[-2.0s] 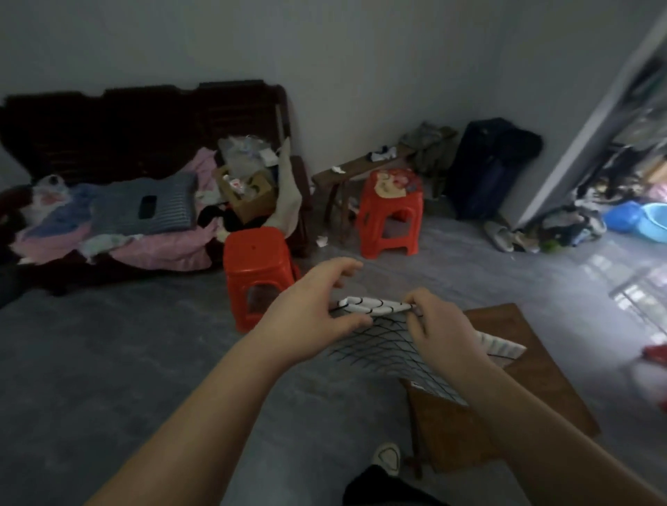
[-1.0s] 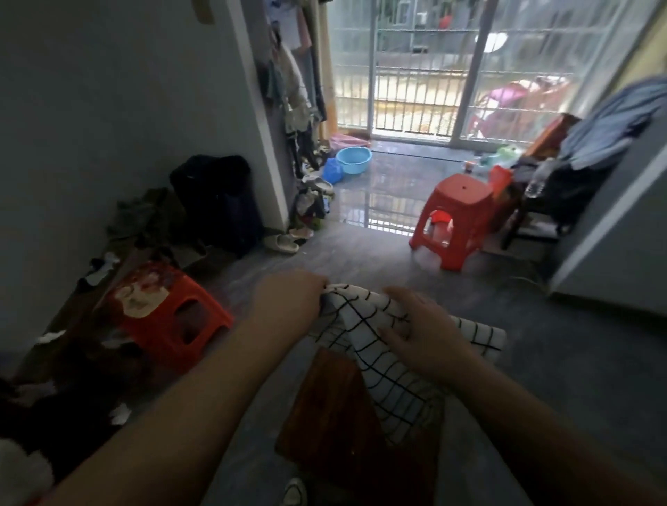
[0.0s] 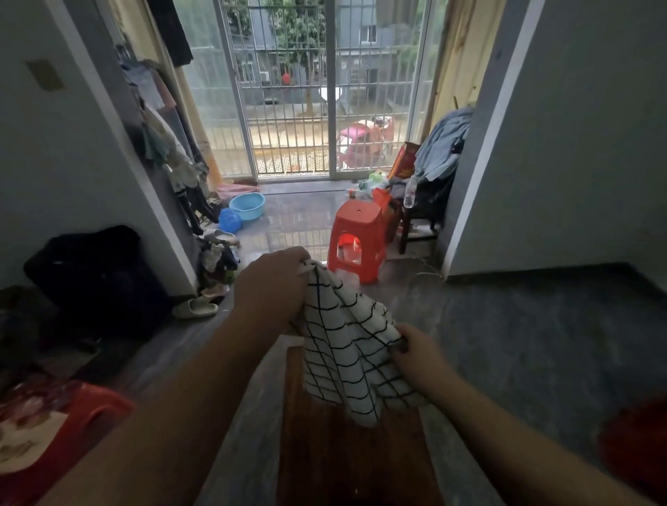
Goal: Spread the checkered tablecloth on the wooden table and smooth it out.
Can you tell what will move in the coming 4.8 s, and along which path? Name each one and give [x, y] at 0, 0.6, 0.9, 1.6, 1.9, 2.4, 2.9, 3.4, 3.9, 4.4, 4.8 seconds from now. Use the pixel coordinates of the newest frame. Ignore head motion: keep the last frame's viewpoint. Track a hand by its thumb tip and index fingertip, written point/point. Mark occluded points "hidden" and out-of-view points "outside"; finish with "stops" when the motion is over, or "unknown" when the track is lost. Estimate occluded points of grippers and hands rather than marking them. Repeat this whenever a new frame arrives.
white checkered tablecloth: [349, 344] [413, 245] [453, 184] [445, 111] [436, 104] [422, 104] [431, 133] [428, 146] [390, 169] [354, 206] [336, 220]
left hand: [300, 271]/[308, 266] [362, 233]/[334, 183] [444, 93]/[415, 41] outside/[396, 5] outside/[369, 3] [340, 24]/[359, 26] [414, 13]/outside [399, 32]/[403, 6] [347, 58]/[361, 41] [266, 107]/[255, 92] [236, 110]/[233, 116]
right hand: [392, 349]/[380, 336] [438, 157]/[433, 154] [434, 81]/[421, 60] [463, 11]/outside [477, 9]/[477, 17] outside outside [403, 26]/outside [422, 61]/[419, 51] [409, 86]/[401, 88] [385, 106]/[378, 107]

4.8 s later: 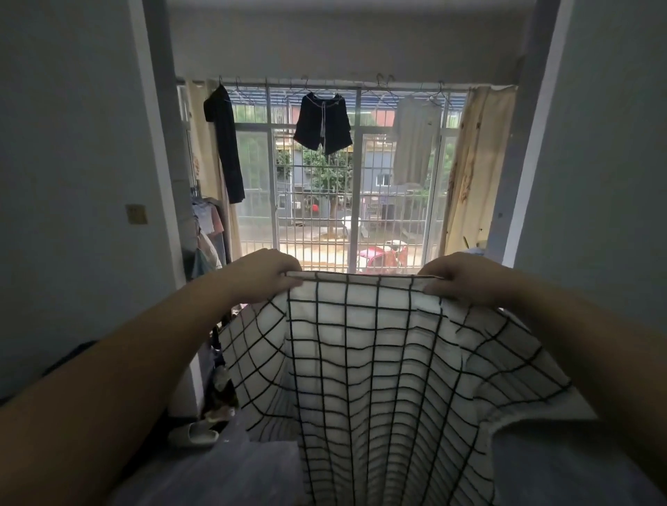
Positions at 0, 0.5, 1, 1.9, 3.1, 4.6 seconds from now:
white checkered tablecloth: [380, 381] [349, 385] [343, 405] [353, 380] [362, 316] outside
left hand: [302, 280]/[297, 281] [261, 283]/[268, 275] [248, 316]/[251, 309] [270, 296]/[270, 296] [269, 244]/[274, 246] outside
right hand: [423, 286]/[417, 286] [434, 302]/[429, 303] [438, 309]/[433, 305] [453, 293]/[452, 291] [462, 247]/[457, 245] outside

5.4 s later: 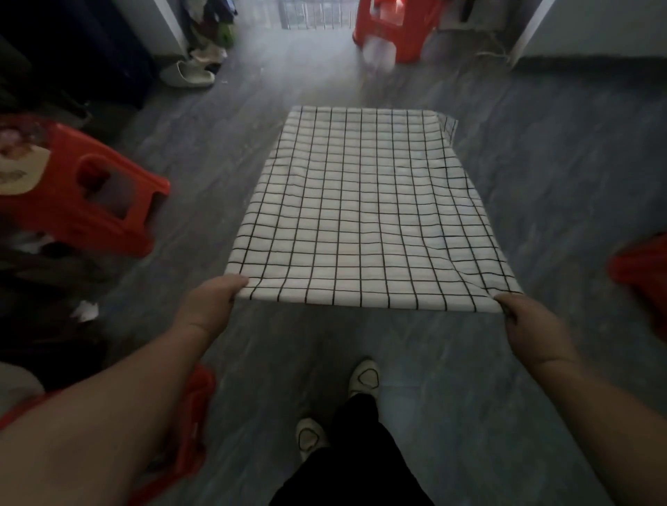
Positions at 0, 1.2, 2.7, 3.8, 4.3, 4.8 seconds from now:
white checkered tablecloth: [363, 203] [401, 198] [366, 205] [354, 210] [362, 194] [362, 194]
left hand: [235, 302]/[242, 284] [432, 329]/[426, 292] [429, 287]/[441, 253] [418, 283]/[419, 246] [395, 279]/[392, 246] [283, 300]/[273, 275]
right hand: [504, 316]/[495, 301] [468, 345]/[464, 313] [434, 296]/[441, 272] [445, 306]/[450, 290] [419, 276]/[412, 249] [311, 272]/[303, 248]

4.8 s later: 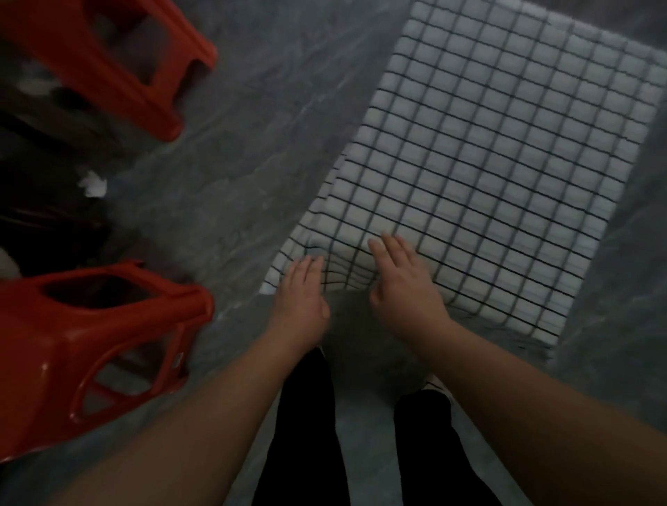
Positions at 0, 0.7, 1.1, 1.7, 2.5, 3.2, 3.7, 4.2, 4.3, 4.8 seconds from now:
white checkered tablecloth: [490, 172] [453, 173] [426, 170] [425, 170] [460, 171] [493, 159] stops
left hand: [319, 293]/[316, 252] [295, 239]/[301, 254] [269, 245]/[285, 264] [279, 244]/[281, 219] [324, 248]/[324, 234] [329, 252]/[344, 214] [386, 266]/[407, 238] [390, 278]/[415, 242] [394, 278]/[417, 242] [432, 233]/[443, 220]
right hand: [376, 276]/[376, 234] [321, 242]/[329, 208] [328, 249]/[330, 210] [334, 252]/[330, 209] [341, 252]/[334, 213] [399, 283]/[397, 237] [426, 288]/[439, 253] [445, 308]/[454, 264] [447, 305]/[453, 263] [458, 262]/[462, 229]

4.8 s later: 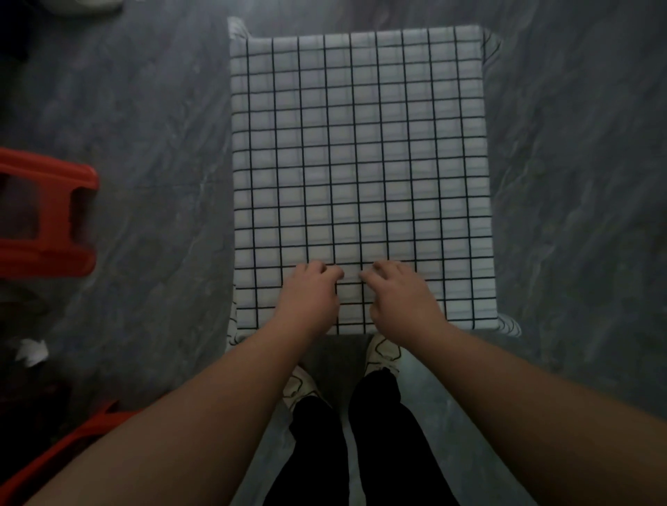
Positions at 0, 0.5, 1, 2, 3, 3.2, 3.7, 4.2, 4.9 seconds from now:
left hand: [335, 286]/[342, 266] [275, 302]/[279, 274] [224, 279]/[219, 217] unknown
right hand: [371, 300]/[362, 267] [435, 292]/[426, 254] [506, 266]/[492, 184] unknown

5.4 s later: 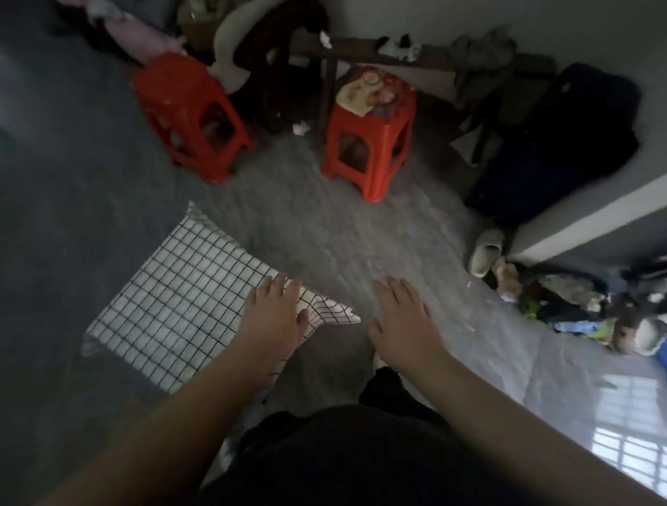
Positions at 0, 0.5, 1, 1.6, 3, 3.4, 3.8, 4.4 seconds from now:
white checkered tablecloth: [193, 308] [193, 308] [193, 308] [219, 309] [208, 318] stops
left hand: [306, 306]/[297, 271] [324, 279]/[313, 262] [321, 304]/[313, 290] [314, 299]/[311, 296] [312, 302]/[310, 289] [311, 299]/[306, 284] [314, 300]/[307, 280] [289, 341]/[269, 328]
right hand: [372, 316]/[377, 277] [377, 275]/[376, 258] [338, 315]/[343, 303] [357, 299]/[355, 295] [330, 299]/[317, 291] [318, 300]/[315, 303] [325, 294]/[316, 285] [293, 321]/[281, 306]

